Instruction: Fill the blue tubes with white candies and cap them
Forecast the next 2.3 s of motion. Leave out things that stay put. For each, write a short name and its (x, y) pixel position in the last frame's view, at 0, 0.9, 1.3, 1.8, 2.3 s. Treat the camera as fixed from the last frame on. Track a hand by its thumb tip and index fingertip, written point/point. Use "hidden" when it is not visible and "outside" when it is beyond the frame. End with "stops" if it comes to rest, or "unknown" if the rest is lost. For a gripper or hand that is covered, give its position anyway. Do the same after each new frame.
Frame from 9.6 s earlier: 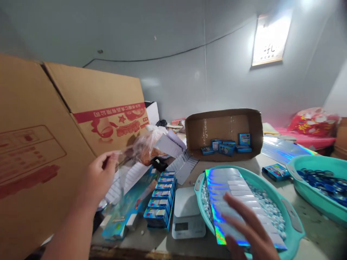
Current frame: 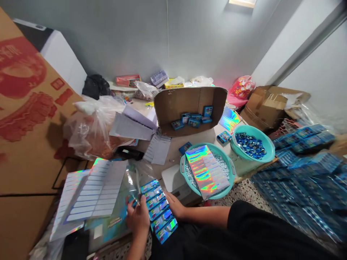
clear plastic sleeve: (138, 186) (149, 188) stops
right hand: (163, 193)/(156, 194) (164, 206)/(161, 194) (162, 202)/(156, 190) (163, 205)/(155, 188) (170, 230)/(161, 205)

